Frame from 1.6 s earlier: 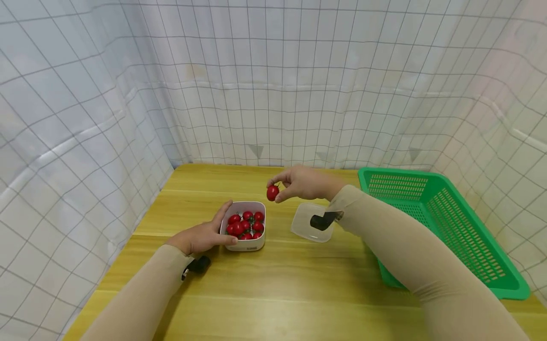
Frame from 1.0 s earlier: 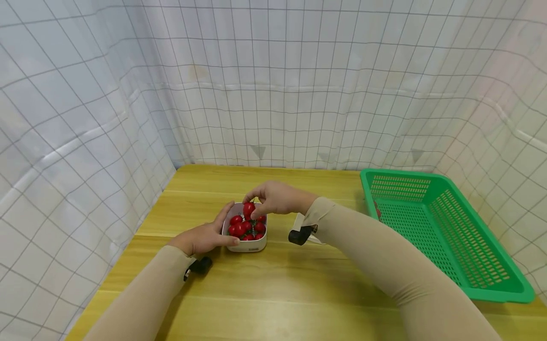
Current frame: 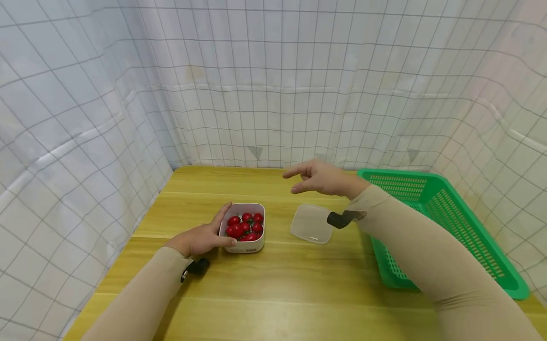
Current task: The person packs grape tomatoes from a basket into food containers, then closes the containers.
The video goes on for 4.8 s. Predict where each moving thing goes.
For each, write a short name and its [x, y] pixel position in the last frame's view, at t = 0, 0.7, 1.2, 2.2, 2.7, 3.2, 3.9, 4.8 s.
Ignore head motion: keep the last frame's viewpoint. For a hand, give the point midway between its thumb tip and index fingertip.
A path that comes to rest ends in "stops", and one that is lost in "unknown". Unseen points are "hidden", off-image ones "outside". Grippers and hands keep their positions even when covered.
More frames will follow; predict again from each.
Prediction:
red grape tomato: hidden [379, 221] [379, 221] [379, 225] [379, 225] [379, 225] [379, 224] [384, 209]
right hand: [279, 185] [370, 198] [368, 219] [368, 225] [368, 225] [367, 225] [367, 226] [373, 212]

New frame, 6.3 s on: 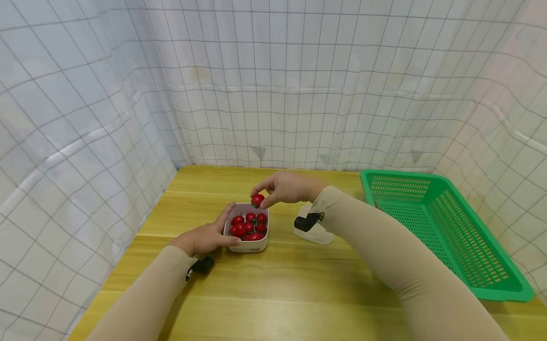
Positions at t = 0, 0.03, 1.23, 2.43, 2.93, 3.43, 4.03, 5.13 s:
right hand: [248, 205] [246, 206] [252, 197] [370, 207] [370, 212] [371, 216] stops

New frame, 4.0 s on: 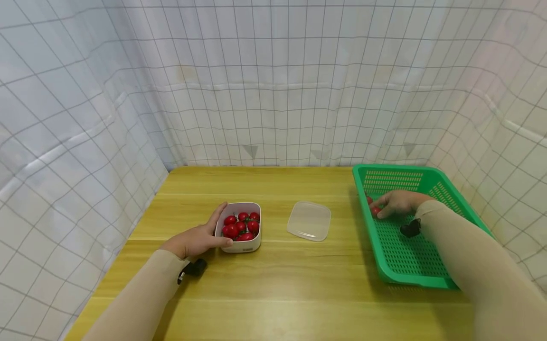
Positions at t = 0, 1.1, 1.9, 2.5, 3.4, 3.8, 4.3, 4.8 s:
red grape tomato: [375, 211] [375, 211] [375, 211] [375, 212] [336, 172] [276, 185] [245, 205] [240, 219]
right hand: [364, 212] [364, 214] [364, 213] [365, 215] [323, 175] [264, 189] [233, 209] [228, 212]

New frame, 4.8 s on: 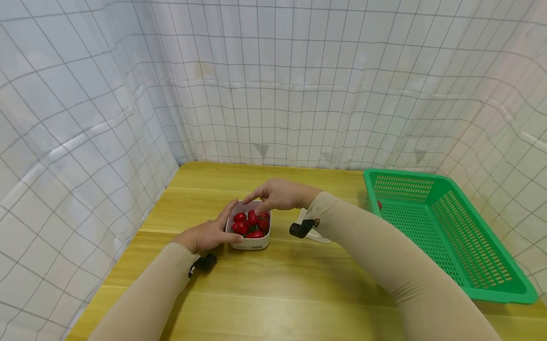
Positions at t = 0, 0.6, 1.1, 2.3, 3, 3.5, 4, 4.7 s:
red grape tomato: [380, 206] [380, 206] [380, 206] [383, 208] [383, 208] [383, 209] [382, 208] [393, 187]
right hand: [241, 209] [299, 172] [373, 180] [370, 209] [370, 209] [370, 210] [371, 210] [379, 189]

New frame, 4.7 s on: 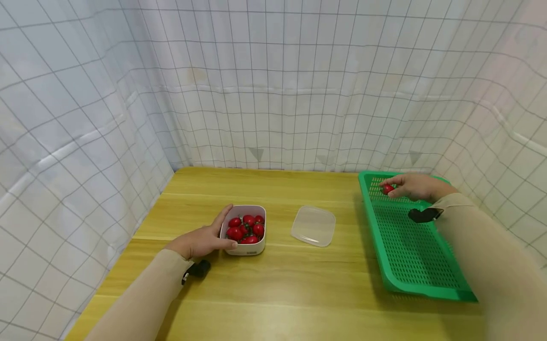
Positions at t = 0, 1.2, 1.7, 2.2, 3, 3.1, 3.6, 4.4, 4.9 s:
red grape tomato: [387, 189] [280, 192] [253, 208] [250, 213] [248, 214] [248, 214] [245, 218] stops
right hand: [374, 192] [268, 196] [241, 214] [237, 218] [236, 218] [235, 219] [232, 221] [274, 177] [347, 163]

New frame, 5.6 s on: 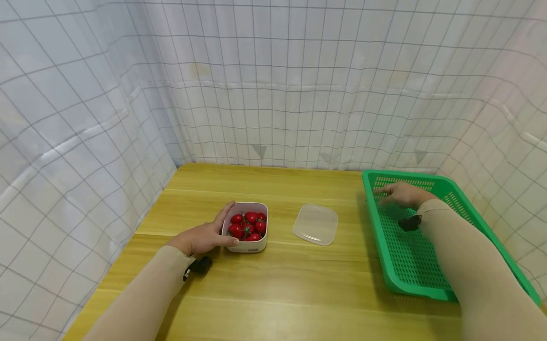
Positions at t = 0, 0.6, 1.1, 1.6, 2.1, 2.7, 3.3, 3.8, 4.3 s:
red grape tomato: hidden hidden hidden hidden hidden [377, 203] [383, 199] [385, 175] [332, 166]
right hand: [365, 198] [363, 204] [365, 205] [364, 205] [365, 206] [364, 205] [370, 200] [372, 177] [320, 169]

